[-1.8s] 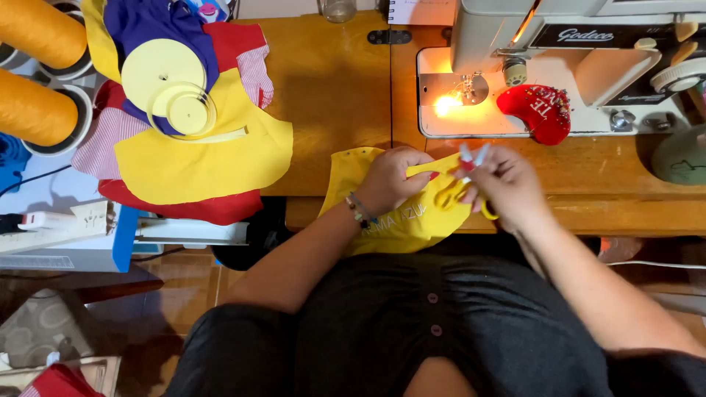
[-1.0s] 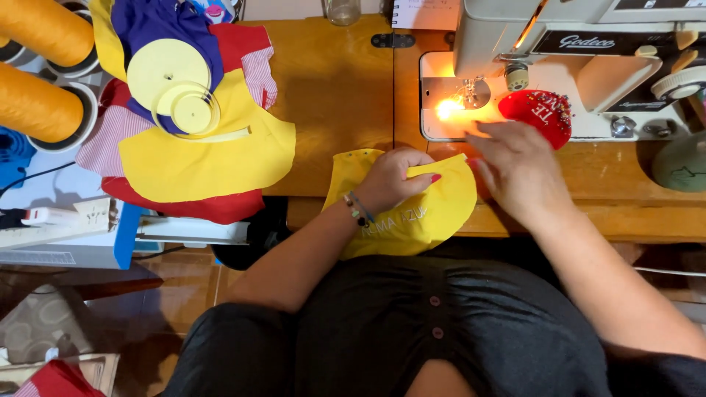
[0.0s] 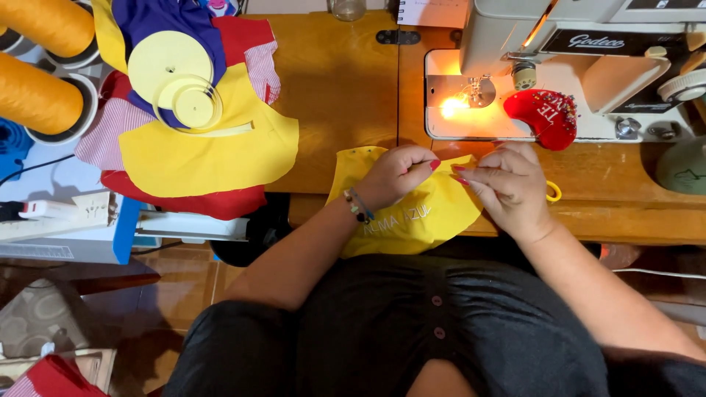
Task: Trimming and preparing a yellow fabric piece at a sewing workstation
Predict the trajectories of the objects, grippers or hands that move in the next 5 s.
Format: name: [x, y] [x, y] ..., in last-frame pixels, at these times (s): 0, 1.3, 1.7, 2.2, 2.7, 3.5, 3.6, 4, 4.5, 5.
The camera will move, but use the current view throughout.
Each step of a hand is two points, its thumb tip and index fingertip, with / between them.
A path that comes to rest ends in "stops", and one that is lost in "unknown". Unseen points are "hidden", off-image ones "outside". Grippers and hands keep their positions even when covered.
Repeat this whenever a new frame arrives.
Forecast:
right hand: [465, 177]/[463, 175] [447, 192]/[452, 190] [465, 186]/[471, 191] [438, 193]/[450, 182] [432, 203]/[444, 187] [435, 199]/[447, 191] [431, 193]/[444, 190] [456, 194]/[464, 191] [460, 200]/[468, 185] [463, 198]/[464, 189]

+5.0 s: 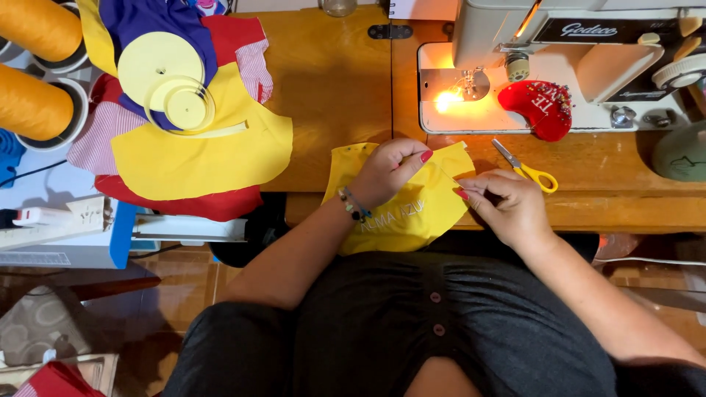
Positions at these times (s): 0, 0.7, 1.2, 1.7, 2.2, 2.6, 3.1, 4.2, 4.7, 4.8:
yellow fabric piece embroidered ALMA AZUL: [404, 205] [404, 206] [406, 206] [415, 204] [417, 199] stops
yellow-handled scissors: [525, 171] [525, 171] [525, 171] [523, 173] [522, 175] [530, 184] [535, 196] [499, 168] [489, 167] [489, 166]
thin pale thread: [455, 184] [440, 197] [453, 184] [466, 166] [477, 148] [477, 142] stops
left hand: [427, 155]/[431, 159] [428, 157]/[432, 163] [433, 161]/[444, 152] [458, 162]/[450, 162] [463, 147]/[459, 152] [462, 140]/[459, 147] [464, 141]/[458, 147] stops
right hand: [458, 192]/[459, 183] [448, 202]/[444, 202] [465, 192]/[461, 189] [471, 155]/[471, 150] [540, 189]/[540, 175] [542, 209]/[545, 176] [554, 209]/[556, 195] [521, 186]/[514, 162] [507, 182]/[496, 160] [506, 182]/[496, 163]

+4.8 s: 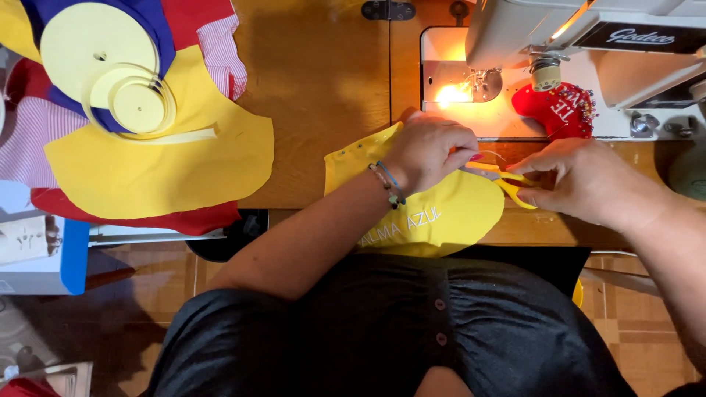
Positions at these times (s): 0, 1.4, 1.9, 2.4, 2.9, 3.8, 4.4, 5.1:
yellow fabric piece embroidered ALMA AZUL: [421, 205] [394, 213] [398, 211] [402, 214] [403, 157] [408, 153] [400, 154] [398, 179]
yellow-handled scissors: [503, 180] [581, 182] stops
left hand: [477, 150]/[464, 159] [232, 235]/[237, 230] [276, 281]/[262, 296] [363, 157]/[342, 144] [389, 104]/[389, 53] [405, 197]/[410, 141] [479, 117]/[479, 99] [498, 139]/[524, 123]
right hand: [520, 196]/[509, 174] [458, 215]/[460, 168] [476, 189]/[482, 165] [483, 182]/[493, 168] [501, 182]/[503, 165] [456, 229]/[462, 167] [488, 179]/[506, 138] [502, 158]/[530, 128]

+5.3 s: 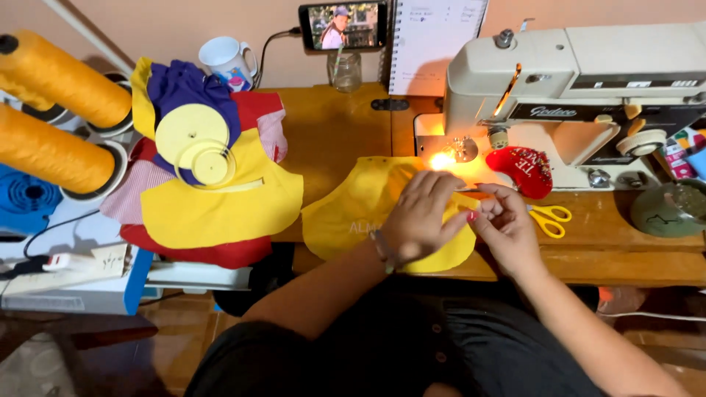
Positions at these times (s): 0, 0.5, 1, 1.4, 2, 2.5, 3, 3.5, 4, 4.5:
yellow fabric piece embroidered ALMA AZUL: [377, 215] [377, 216] [392, 224] [386, 221] [369, 192] [400, 249] [406, 258] [380, 239] stops
left hand: [466, 216]/[463, 187] [456, 213]/[470, 183] [418, 202]/[423, 195] [331, 209]/[317, 196] [346, 186]/[350, 175] [379, 231]/[373, 230] [444, 226]/[447, 176] [448, 220]/[453, 200] [438, 221]/[445, 214] [439, 234]/[446, 232]
right hand: [472, 214]/[483, 187] [464, 222]/[467, 201] [474, 226]/[474, 206] [421, 224]/[411, 215] [414, 157]/[419, 151] [456, 226]/[474, 190] [461, 219]/[471, 206] [459, 215]/[465, 199] [453, 221]/[454, 216] [452, 235]/[450, 235]

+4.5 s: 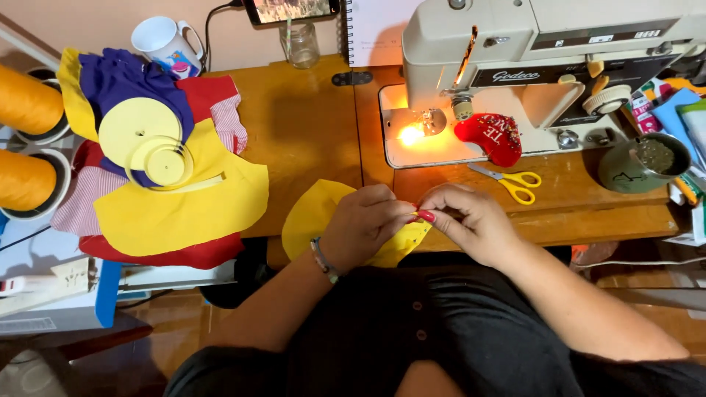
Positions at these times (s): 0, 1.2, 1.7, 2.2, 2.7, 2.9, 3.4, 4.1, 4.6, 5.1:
left hand: [409, 215]/[416, 212] [395, 197]/[397, 202] [396, 197]/[402, 194] [395, 193]/[401, 192] [402, 194]/[404, 190] [401, 197]/[406, 191] [402, 199]/[406, 195] [398, 193]/[410, 188] [399, 193]/[410, 189] [400, 202]/[403, 173]
right hand: [423, 214]/[422, 214] [490, 124]/[491, 121] [424, 183]/[426, 182] [428, 185]/[433, 182] [403, 191]/[407, 190] [407, 185]/[412, 181] [417, 183]/[424, 178] [417, 189]/[419, 175] [412, 193]/[408, 172] [425, 194]/[427, 186]

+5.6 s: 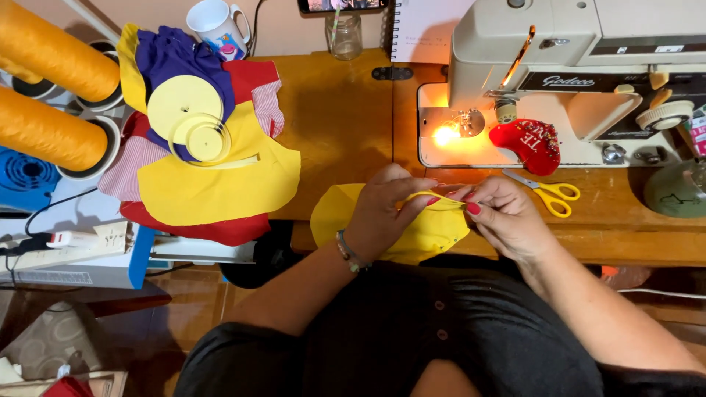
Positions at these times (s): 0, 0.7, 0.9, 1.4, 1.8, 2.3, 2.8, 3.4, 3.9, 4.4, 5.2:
left hand: [429, 197]/[435, 182] [430, 202]/[432, 197] [432, 201]/[434, 199] [430, 204]/[434, 202] [428, 199]/[430, 200] [425, 196]/[426, 200] [426, 197]/[426, 201] [425, 196]/[426, 200] [427, 199]/[429, 194] [422, 200]/[423, 198] [423, 200]/[416, 195]
right hand: [464, 210]/[466, 202] [536, 149]/[543, 156] [560, 134]/[556, 130] [550, 138]/[556, 137] [555, 130]/[557, 132] [552, 136]/[552, 134] [551, 131]/[554, 126] [567, 127]/[570, 125] [446, 200]/[448, 195] [459, 201]/[461, 198] [441, 208]/[444, 209]

